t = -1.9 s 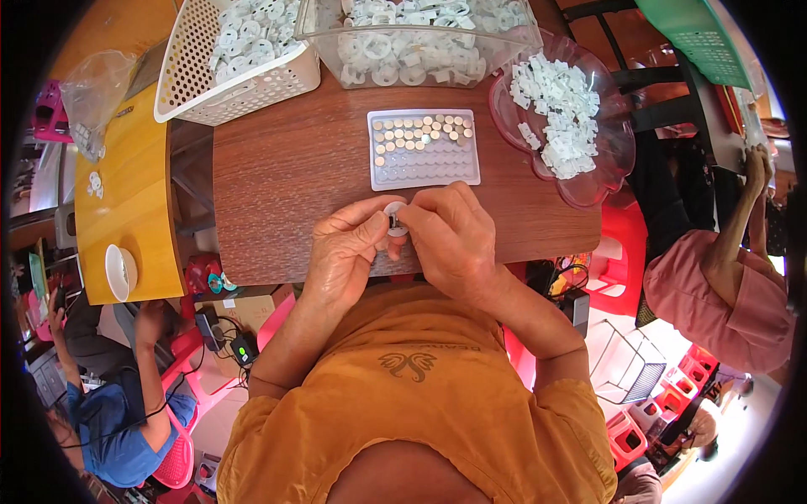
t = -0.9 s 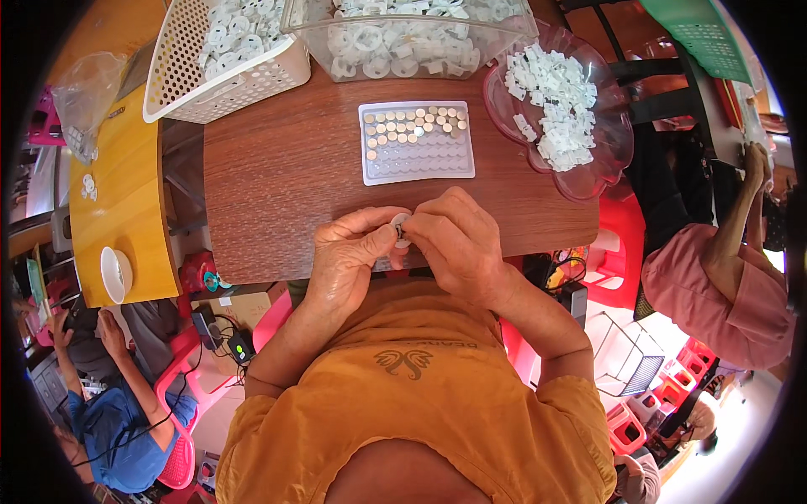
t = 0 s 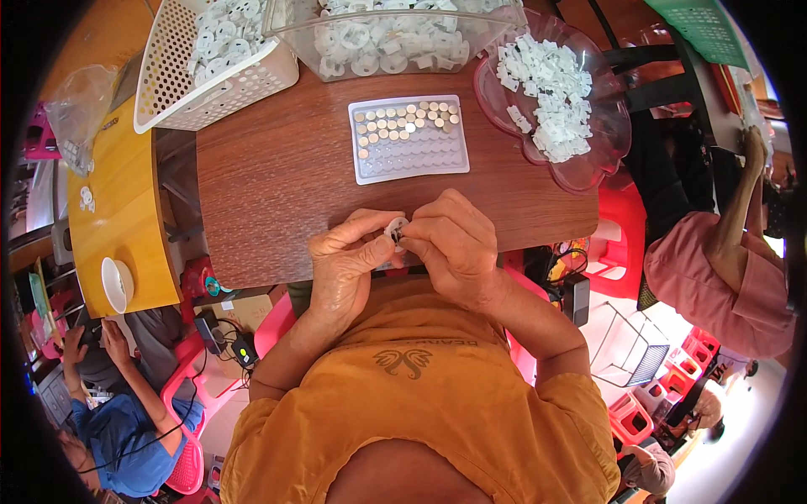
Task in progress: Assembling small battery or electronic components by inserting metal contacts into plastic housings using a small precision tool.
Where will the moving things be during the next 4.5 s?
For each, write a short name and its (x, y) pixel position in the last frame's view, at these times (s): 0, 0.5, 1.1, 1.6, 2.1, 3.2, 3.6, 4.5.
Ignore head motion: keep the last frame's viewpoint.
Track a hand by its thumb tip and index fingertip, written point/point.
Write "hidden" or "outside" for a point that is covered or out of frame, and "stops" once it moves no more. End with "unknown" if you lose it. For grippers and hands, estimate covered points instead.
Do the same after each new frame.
left hand: (393, 243)/(396, 215) (393, 242)/(395, 214) (391, 242)/(394, 215) (394, 239)/(400, 216) (390, 231)/(397, 208) (379, 227)/(386, 196) (376, 228)/(383, 204) (379, 226)/(386, 207)
right hand: (415, 238)/(416, 232) (412, 232)/(412, 226) (403, 235)/(408, 220) (403, 229)/(412, 231) (405, 220)/(410, 225) (404, 222)/(404, 209) (400, 228)/(403, 215) (404, 232)/(405, 216)

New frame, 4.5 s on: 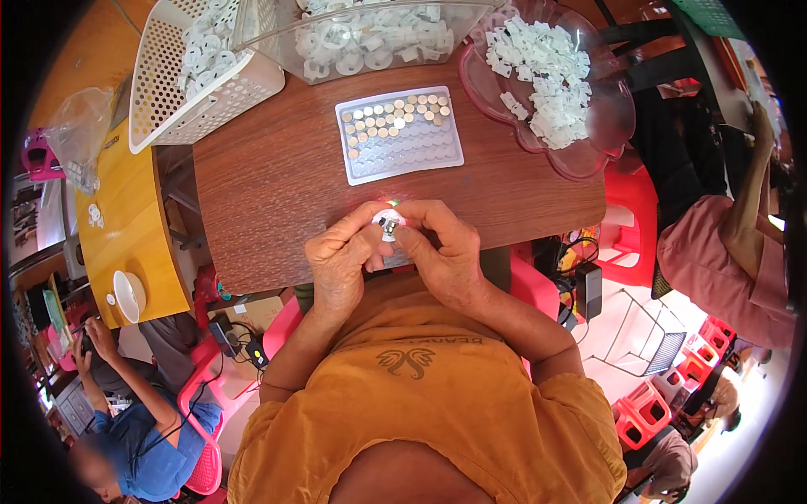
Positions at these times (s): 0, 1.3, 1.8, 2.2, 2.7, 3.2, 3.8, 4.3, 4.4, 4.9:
round white plastic housing: (388, 224) (393, 221) (391, 223) (389, 219) (390, 220) (401, 213) (399, 213) (402, 221) stops
small white plastic cover: (507, 98) (507, 98) (507, 98) (506, 114) (507, 120) (423, 203) (407, 215) (405, 224) stops
left hand: (375, 226)/(381, 206) (383, 218)/(392, 201) (379, 212)/(389, 201) (377, 211)/(388, 199) (382, 213)/(391, 200) (395, 210)/(399, 192) (400, 228)/(397, 193) (406, 236)/(404, 202) stops
right hand: (400, 230)/(399, 214) (404, 230)/(402, 215) (531, 98)/(524, 95) (514, 112)/(511, 112) (507, 133)/(511, 123) (431, 204)/(432, 193) (422, 209)/(422, 199) (427, 223)/(410, 212) (427, 225)/(408, 213) (420, 229)/(403, 208)

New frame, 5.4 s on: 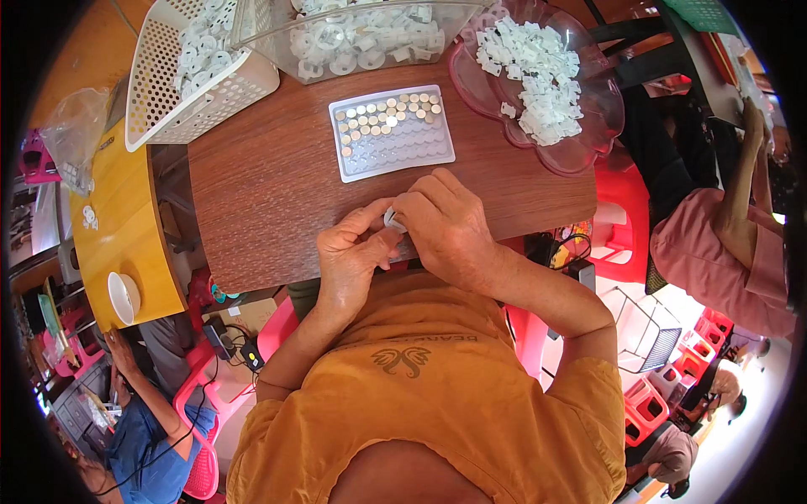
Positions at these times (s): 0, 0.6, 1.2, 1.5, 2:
round white plastic housing: (395, 220) (390, 239) (391, 268) (391, 293) (389, 328)
small white plastic cover: (397, 223) (393, 241) (394, 266) (392, 289) hidden
left hand: (395, 233)/(396, 200) (386, 240)/(387, 216) (381, 267)/(385, 243) (382, 288)/(384, 265) (380, 330)/(382, 310)
right hand: (410, 219)/(403, 209) (405, 232)/(402, 227) (408, 268)/(405, 269) (403, 296)/(407, 294) (400, 328)/(402, 333)

